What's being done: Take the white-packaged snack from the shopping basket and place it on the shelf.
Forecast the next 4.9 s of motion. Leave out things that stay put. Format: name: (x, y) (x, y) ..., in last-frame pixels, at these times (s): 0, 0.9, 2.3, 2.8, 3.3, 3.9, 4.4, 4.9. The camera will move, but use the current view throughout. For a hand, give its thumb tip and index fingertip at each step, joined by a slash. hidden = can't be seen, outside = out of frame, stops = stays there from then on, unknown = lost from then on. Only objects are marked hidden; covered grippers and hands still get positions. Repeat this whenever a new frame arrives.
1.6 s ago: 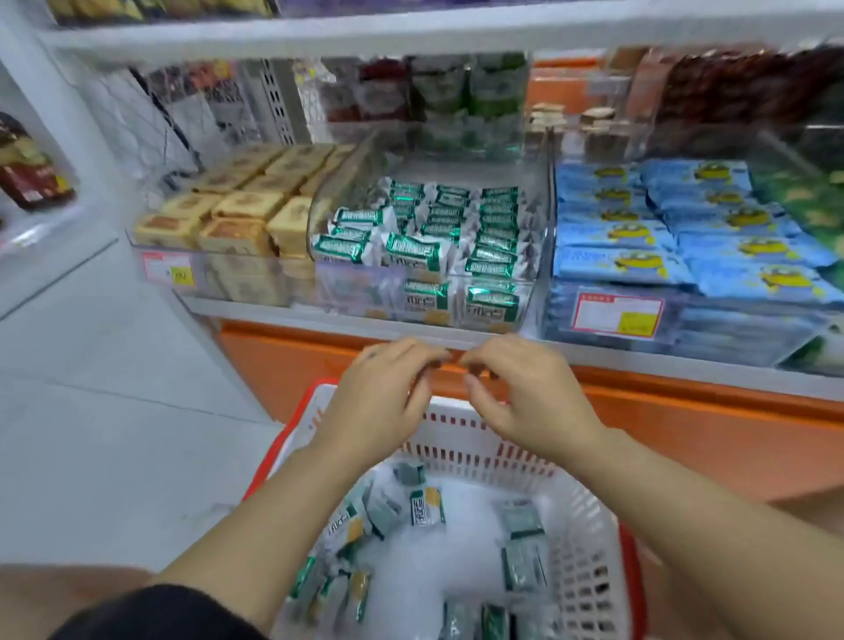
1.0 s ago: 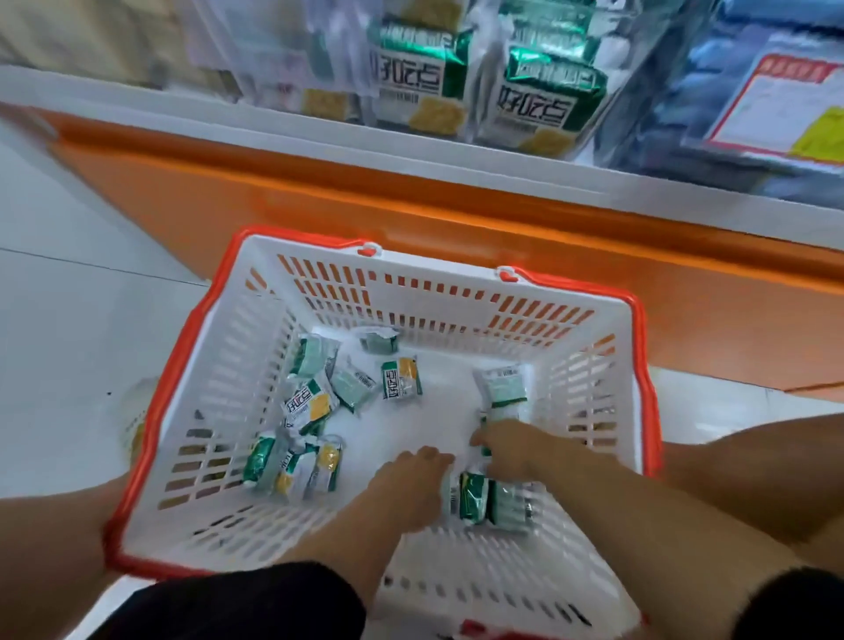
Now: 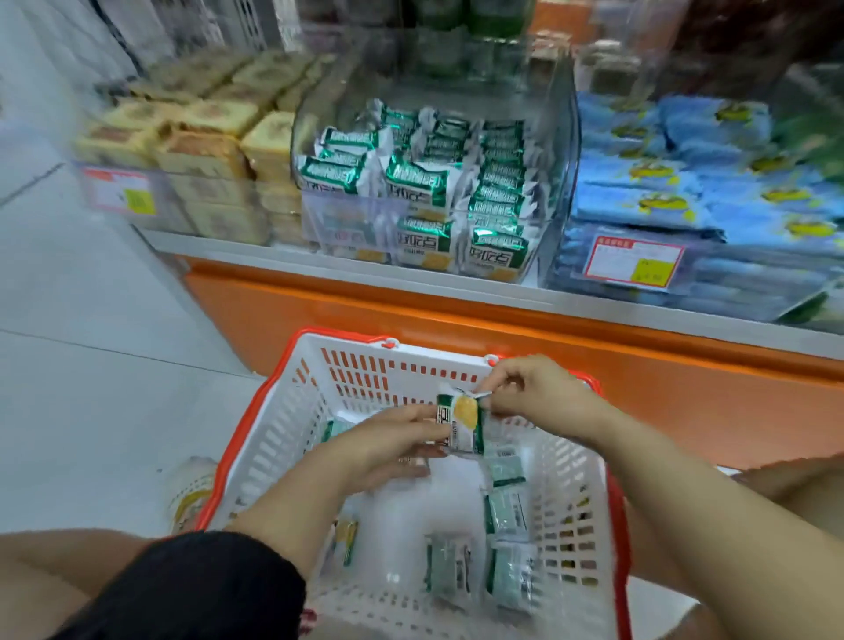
white and green snack packet: (460, 424) (479, 34) (413, 124) (410, 127) (409, 120) stops
white and green snack packet: (448, 566) (448, 566) (448, 566) (448, 566) (448, 566) (448, 566) (454, 526) (434, 465)
left hand: (453, 436)/(454, 423) (392, 234)/(395, 139) (384, 264)/(388, 166) (384, 266)/(385, 163) (387, 259)/(398, 163) (425, 469)/(440, 452) (451, 545)/(443, 509) (449, 472)/(437, 448)
right hand: (485, 407)/(485, 404) (507, 66)/(518, 31) (393, 162)/(414, 113) (395, 171)/(415, 108) (408, 154)/(424, 96) (510, 454)/(506, 447) (460, 545)/(457, 528) (436, 440)/(460, 464)

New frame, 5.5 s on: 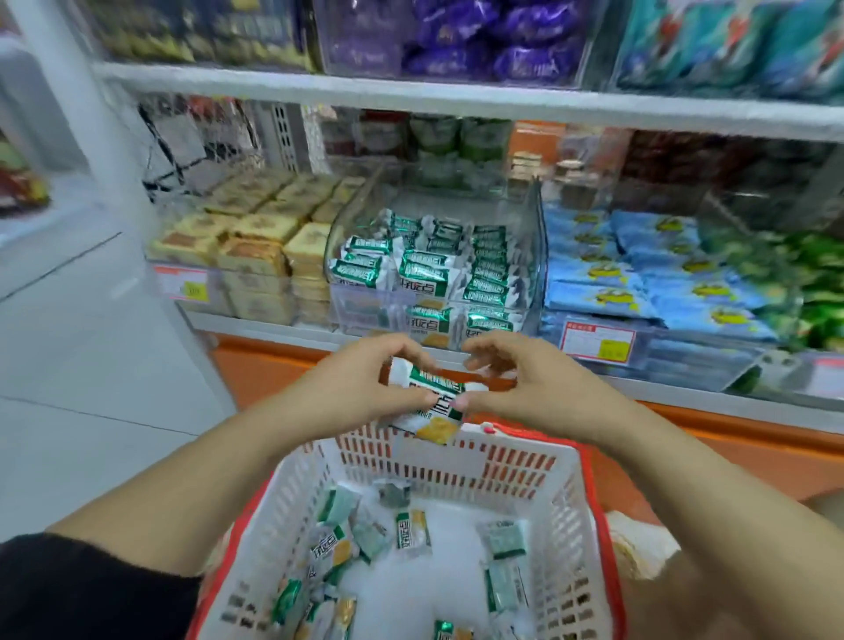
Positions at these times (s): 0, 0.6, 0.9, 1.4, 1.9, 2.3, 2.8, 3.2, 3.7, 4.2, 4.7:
white and green snack packet: (430, 400) (451, 214) (432, 237) (435, 240) (426, 235) stops
white and green snack packet: (502, 619) (502, 619) (502, 619) (502, 619) (502, 619) (502, 619) (502, 619) (496, 632) (490, 582) (477, 474) (487, 361)
left hand: (442, 400)/(435, 374) (395, 328)/(405, 263) (411, 327)/(413, 255) (399, 331)/(402, 256) (390, 324)/(403, 259) (425, 457)/(445, 439) (444, 634)/(454, 617) outside outside/(466, 574) (464, 486)/(458, 470) (445, 372)/(455, 354)
right hand: (450, 403)/(458, 355) (462, 224)/(467, 192) (443, 247)/(440, 228) (435, 244)/(439, 229) (447, 221)/(441, 211) (484, 449)/(472, 443) (501, 606)/(495, 591) outside/(499, 605) (496, 579)/(500, 569) (489, 454)/(492, 475) (480, 377)/(477, 341)

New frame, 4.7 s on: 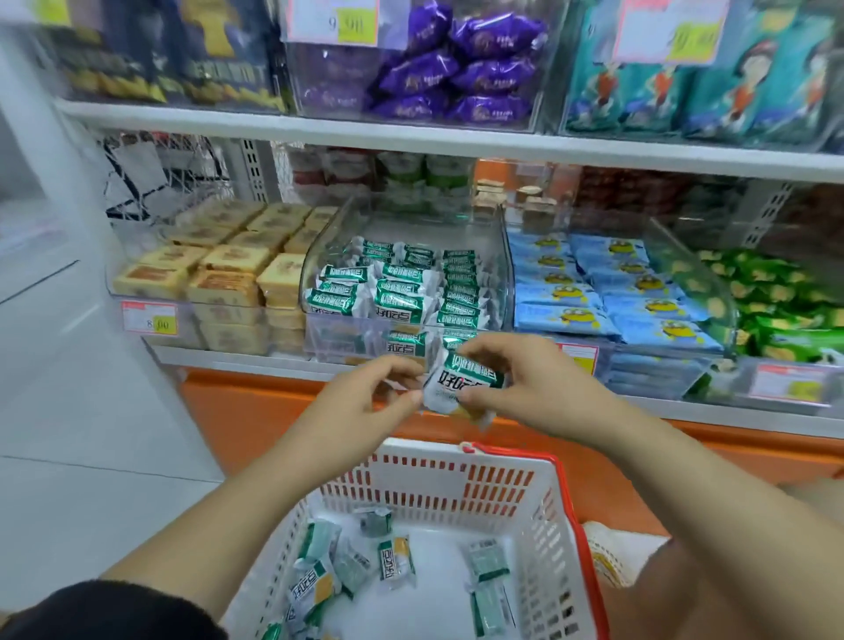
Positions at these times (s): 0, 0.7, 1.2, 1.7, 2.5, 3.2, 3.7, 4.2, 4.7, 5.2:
white and green snack packet: (462, 383) (459, 302) (458, 308) (458, 309) (462, 315) stops
white and green snack packet: outside outside outside outside outside outside (427, 609) (435, 504) (438, 344) (469, 266)
left hand: (423, 395)/(431, 377) (405, 373)/(406, 306) (409, 383)/(411, 318) (413, 384)/(416, 321) (425, 505)/(437, 469) outside (425, 622)/(417, 600) (427, 518)/(436, 475) (416, 364)/(417, 302) (384, 359)/(396, 290)
right hand: (456, 398)/(451, 363) (473, 313)/(460, 284) (467, 316)/(457, 283) (470, 317)/(461, 290) (478, 498)/(467, 488) outside/(447, 631) (444, 618)/(437, 626) (444, 521)/(429, 466) (448, 363)/(443, 332) (481, 277)/(482, 250)

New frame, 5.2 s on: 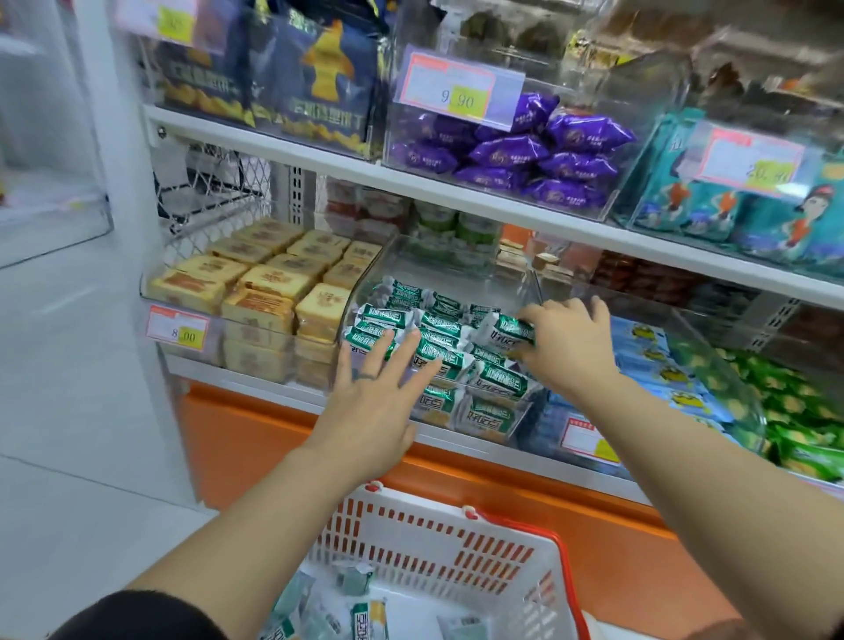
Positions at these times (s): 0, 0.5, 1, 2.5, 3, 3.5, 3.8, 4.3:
white and green snack packet: (506, 334) (496, 358) (492, 353) hidden (489, 362) stops
white and green snack packet: hidden hidden hidden hidden (461, 627) (545, 373) (529, 300) (498, 337)
left hand: (416, 416)/(441, 348) (415, 415)/(438, 349) (421, 416)/(444, 350) outside (421, 575)/(429, 564) (452, 386)/(468, 376) (473, 353)/(476, 315) (492, 381)/(480, 341)
right hand: (520, 349)/(522, 322) (527, 361)/(510, 360) (508, 348)/(493, 333) outside outside/(438, 604) (532, 387)/(527, 343) (513, 315)/(520, 284) (511, 340)/(488, 323)

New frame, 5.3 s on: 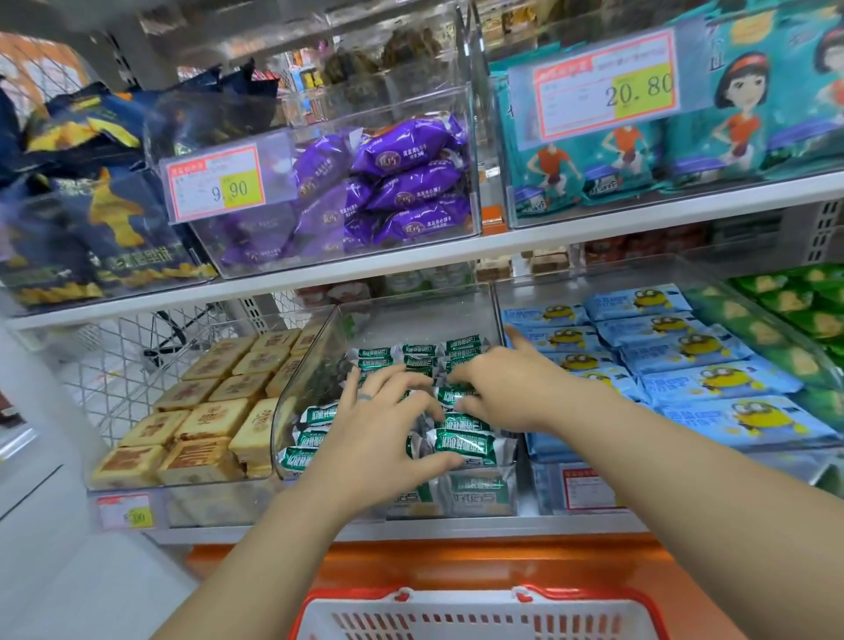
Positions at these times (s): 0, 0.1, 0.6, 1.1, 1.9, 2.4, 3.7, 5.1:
left hand: (466, 459)/(445, 424) (458, 462)/(439, 434) (453, 455)/(445, 436) (451, 437)/(441, 441) (458, 422)/(456, 409) (456, 427)/(454, 402) (406, 407)/(415, 377) (404, 384)/(409, 357)
right hand: (454, 398)/(445, 380) (446, 415)/(441, 390) (462, 425)/(470, 411) (467, 411)/(470, 404) (461, 407)/(460, 385) (479, 384)/(467, 386) (438, 423)/(445, 394) (434, 462)/(426, 401)

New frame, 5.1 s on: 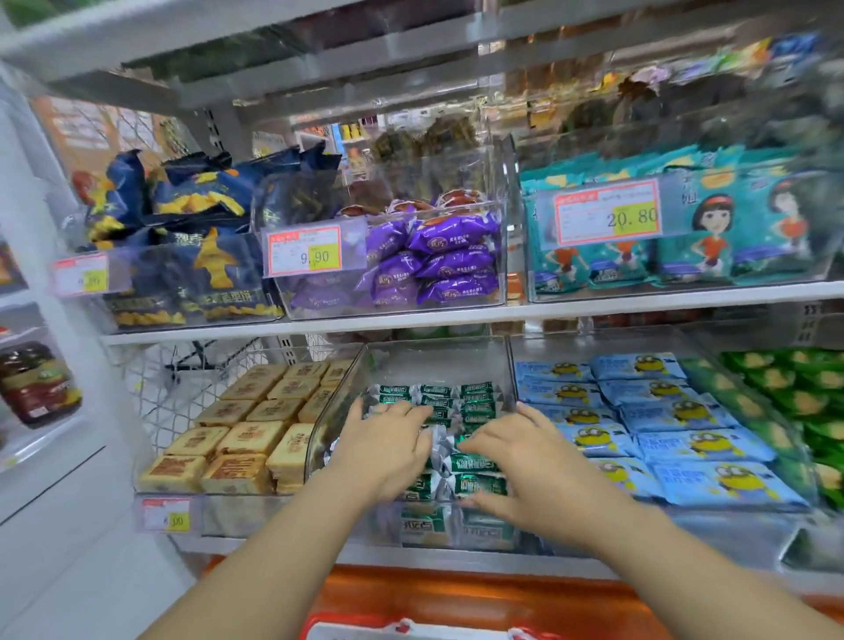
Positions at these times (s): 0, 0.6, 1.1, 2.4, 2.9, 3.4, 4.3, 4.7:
white and green snack packet: hidden hidden outside outside outside outside (452, 395) (474, 428)
left hand: (428, 426)/(433, 401) outside outside outside outside outside (447, 411)/(443, 384) (462, 432)/(468, 414)
right hand: (455, 498)/(449, 443) outside outside outside outside outside (525, 453)/(505, 420) (520, 453)/(501, 436)

